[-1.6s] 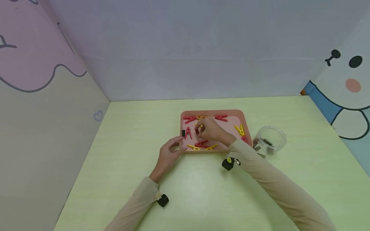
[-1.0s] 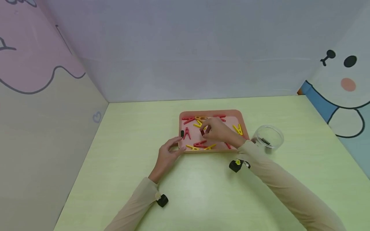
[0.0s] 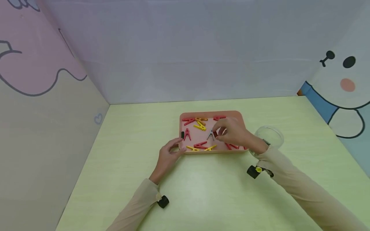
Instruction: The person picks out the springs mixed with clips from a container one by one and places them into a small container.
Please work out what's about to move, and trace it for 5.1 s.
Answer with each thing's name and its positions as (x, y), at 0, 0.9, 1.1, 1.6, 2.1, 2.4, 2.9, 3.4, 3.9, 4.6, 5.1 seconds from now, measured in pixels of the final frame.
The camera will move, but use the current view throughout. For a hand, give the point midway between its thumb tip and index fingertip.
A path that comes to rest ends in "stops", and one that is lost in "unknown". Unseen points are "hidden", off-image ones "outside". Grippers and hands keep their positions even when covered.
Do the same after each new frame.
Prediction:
small dark red spring: (215, 133) (232, 130) (235, 130) (245, 132) (253, 133) (257, 133) (261, 134) (264, 136) hidden hidden hidden
right hand: (213, 136) (231, 132) (234, 132) (244, 134) (251, 135) (256, 135) (260, 136) (263, 137) (263, 135) (243, 131) (231, 131)

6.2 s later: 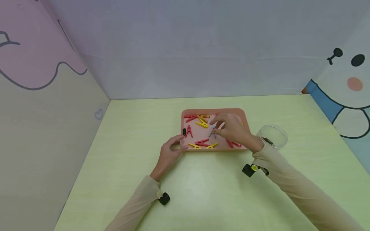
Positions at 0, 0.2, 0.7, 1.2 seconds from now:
right hand: (211, 129) (207, 129) (199, 128) (193, 129)

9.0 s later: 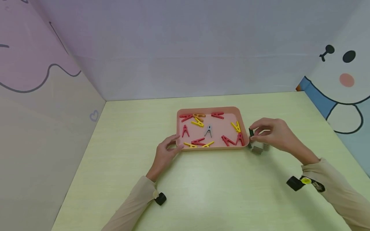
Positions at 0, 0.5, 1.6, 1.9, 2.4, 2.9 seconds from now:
right hand: (251, 134) (258, 133) (264, 135) (265, 134) (267, 132) (267, 126)

